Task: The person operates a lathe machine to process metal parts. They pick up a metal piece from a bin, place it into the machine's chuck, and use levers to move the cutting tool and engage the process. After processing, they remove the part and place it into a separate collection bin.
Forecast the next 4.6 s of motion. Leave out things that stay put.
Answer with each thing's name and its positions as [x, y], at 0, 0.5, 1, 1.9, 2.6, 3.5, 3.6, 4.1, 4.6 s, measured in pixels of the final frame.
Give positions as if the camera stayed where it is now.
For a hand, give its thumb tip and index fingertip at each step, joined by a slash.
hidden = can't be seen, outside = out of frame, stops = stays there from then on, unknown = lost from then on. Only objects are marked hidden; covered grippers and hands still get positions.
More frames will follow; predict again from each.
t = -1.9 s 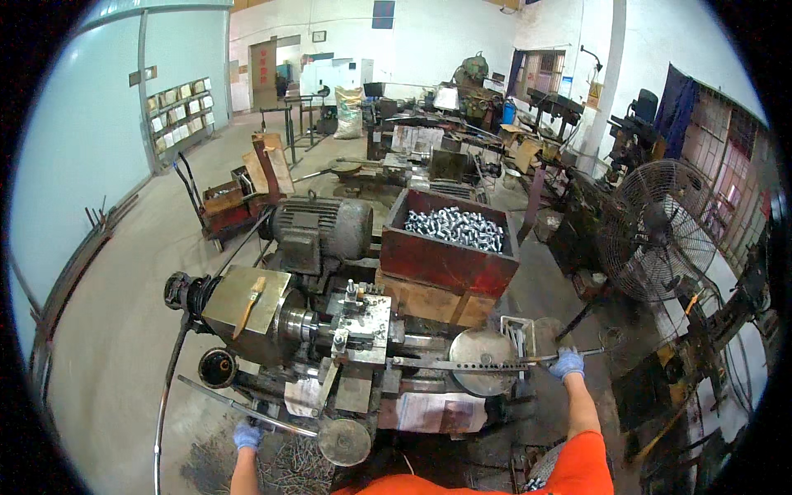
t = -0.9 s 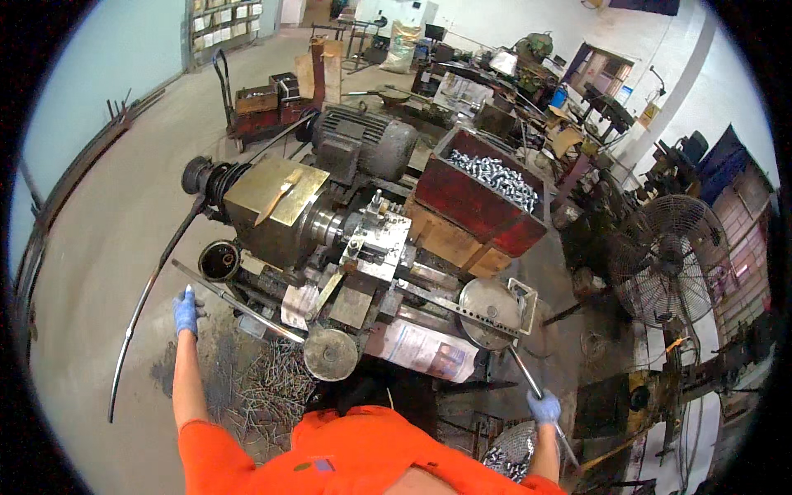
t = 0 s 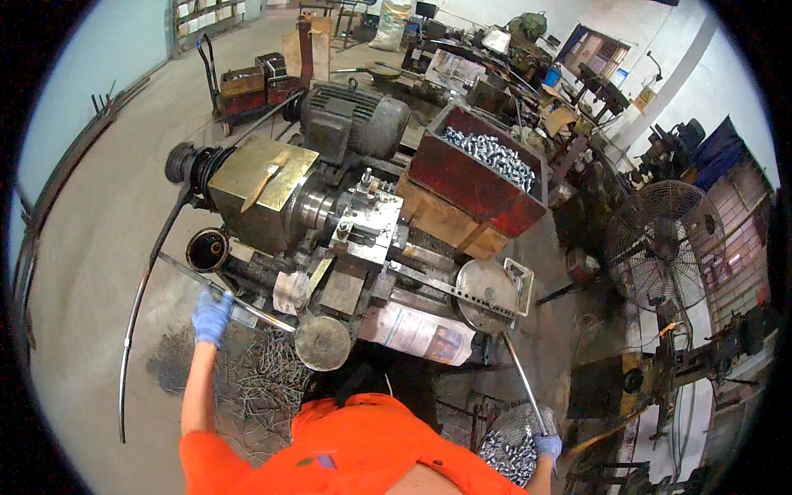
steel feed lever on large disc: [530, 391] hidden hidden [525, 394] [523, 398] [520, 402] stops
left hand: [221, 291]/[207, 287] [520, 490]/[547, 468] outside/[536, 486] [196, 288]/[203, 299] [207, 269]/[214, 280] stops

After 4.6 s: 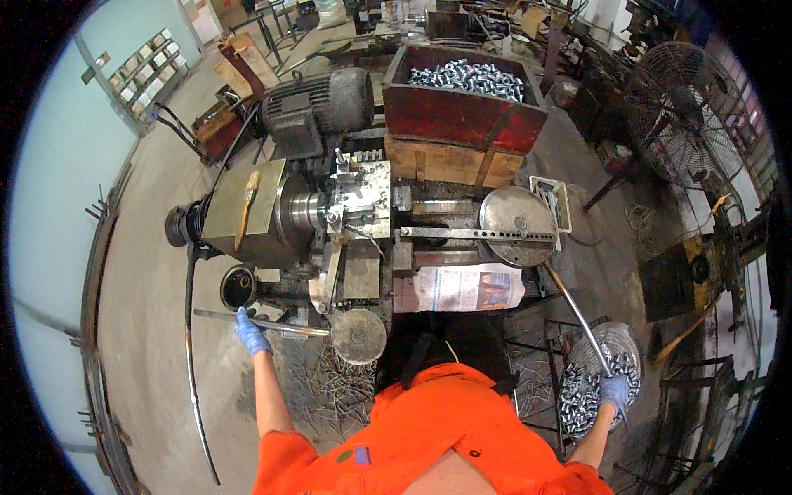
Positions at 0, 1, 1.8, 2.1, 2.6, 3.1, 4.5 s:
steel feed lever on large disc: [587, 329] [612, 271] [598, 220] stops
long bent chuck lever: [189, 356] [189, 356] [189, 356] [189, 356] [189, 356] [189, 356] [212, 374]
small metal elbow fitting: hidden hidden hidden hidden hidden [340, 210] [367, 179]
left hand: [239, 306]/[251, 308] [240, 309]/[253, 314] [255, 303]/[268, 313] [249, 333]/[256, 334] [297, 318]/[292, 324] [293, 337]/[287, 337] [223, 366]/[207, 362]
right hand: [604, 377]/[614, 383] [601, 263]/[616, 262] [378, 269]/[376, 239] [480, 291]/[485, 268] [517, 357]/[529, 354] [512, 286]/[520, 280] [326, 195]/[349, 182]

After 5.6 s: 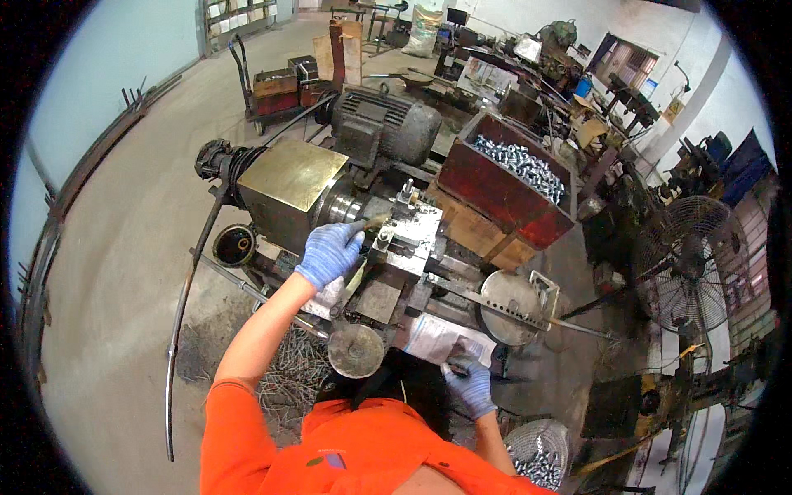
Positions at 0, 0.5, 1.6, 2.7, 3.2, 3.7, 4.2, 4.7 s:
wooden-handled brush: [355, 228] [320, 251] [231, 177] [214, 172] [287, 178] [293, 178] stops
small metal elbow fitting: [455, 368] [469, 372] [470, 378] [468, 379] [467, 384] [434, 379] [465, 398] [510, 448]
left hand: [360, 239]/[358, 227] [319, 254]/[319, 244] [227, 186]/[227, 183] [203, 161]/[203, 175] [284, 199]/[283, 186] [208, 197]/[211, 187] [191, 252]/[187, 259] [192, 247]/[185, 260]
right hand: [443, 368]/[449, 363] [458, 371]/[464, 368] [456, 379]/[461, 376] [454, 380]/[459, 378] [454, 382]/[459, 379] [443, 382]/[451, 381] [486, 401]/[489, 407] [522, 445]/[526, 451]

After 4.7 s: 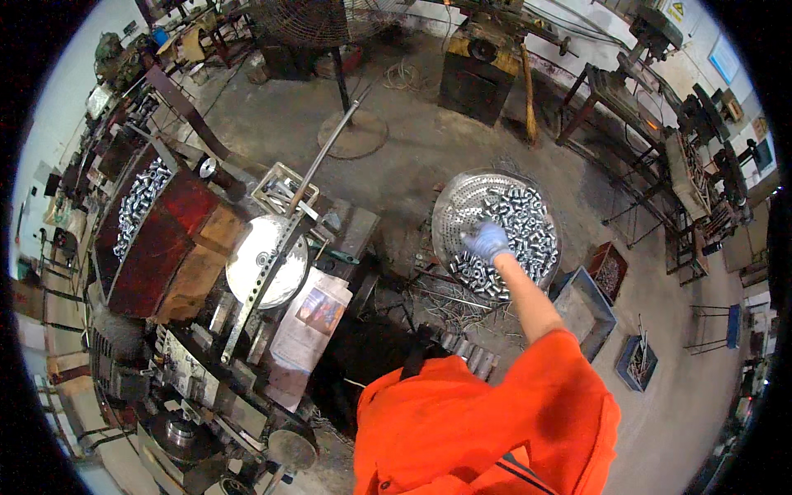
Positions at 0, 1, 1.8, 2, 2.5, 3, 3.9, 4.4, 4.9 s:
small metal elbow fitting: hidden hidden [268, 414] [267, 420] [263, 424] [276, 434] [189, 412] stops
left hand: outside outside [258, 420]/[244, 397] [271, 430]/[255, 408] [272, 430]/[258, 413] [277, 431]/[273, 423] outside outside outside
right hand: [462, 237]/[473, 229] [436, 269]/[450, 256] [302, 441]/[290, 424] [305, 450]/[291, 431] [301, 448]/[293, 427] [300, 451]/[290, 431] [202, 431]/[196, 407] [203, 440]/[193, 412] [198, 436]/[197, 410]

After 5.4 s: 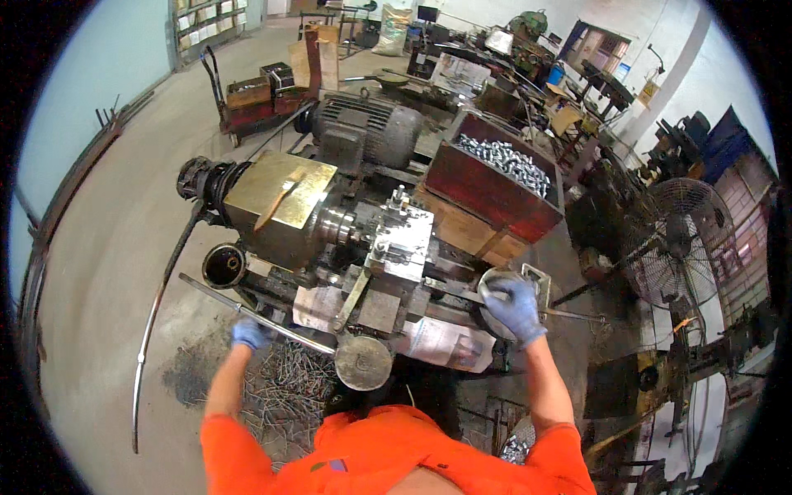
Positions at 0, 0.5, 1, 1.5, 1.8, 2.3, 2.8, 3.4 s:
steel feed lever on large disc: [577, 316] [584, 324] [573, 363] [551, 390] [552, 391] [550, 392] [546, 390] [541, 397]
shiny lathe tool carriage: [401, 243] [404, 239] [395, 237] [393, 240] [395, 237] [392, 236] [390, 237] [384, 235]
left hand: [269, 332]/[260, 324] [228, 317]/[221, 313] [255, 286]/[242, 287] [250, 275]/[242, 276] stops
right hand: [481, 289]/[490, 287] [564, 329]/[576, 315] [553, 353]/[565, 351] [562, 441]/[572, 446] [562, 442]/[572, 448] [563, 445]/[569, 449] [559, 441]/[566, 448] [555, 449]/[562, 452]

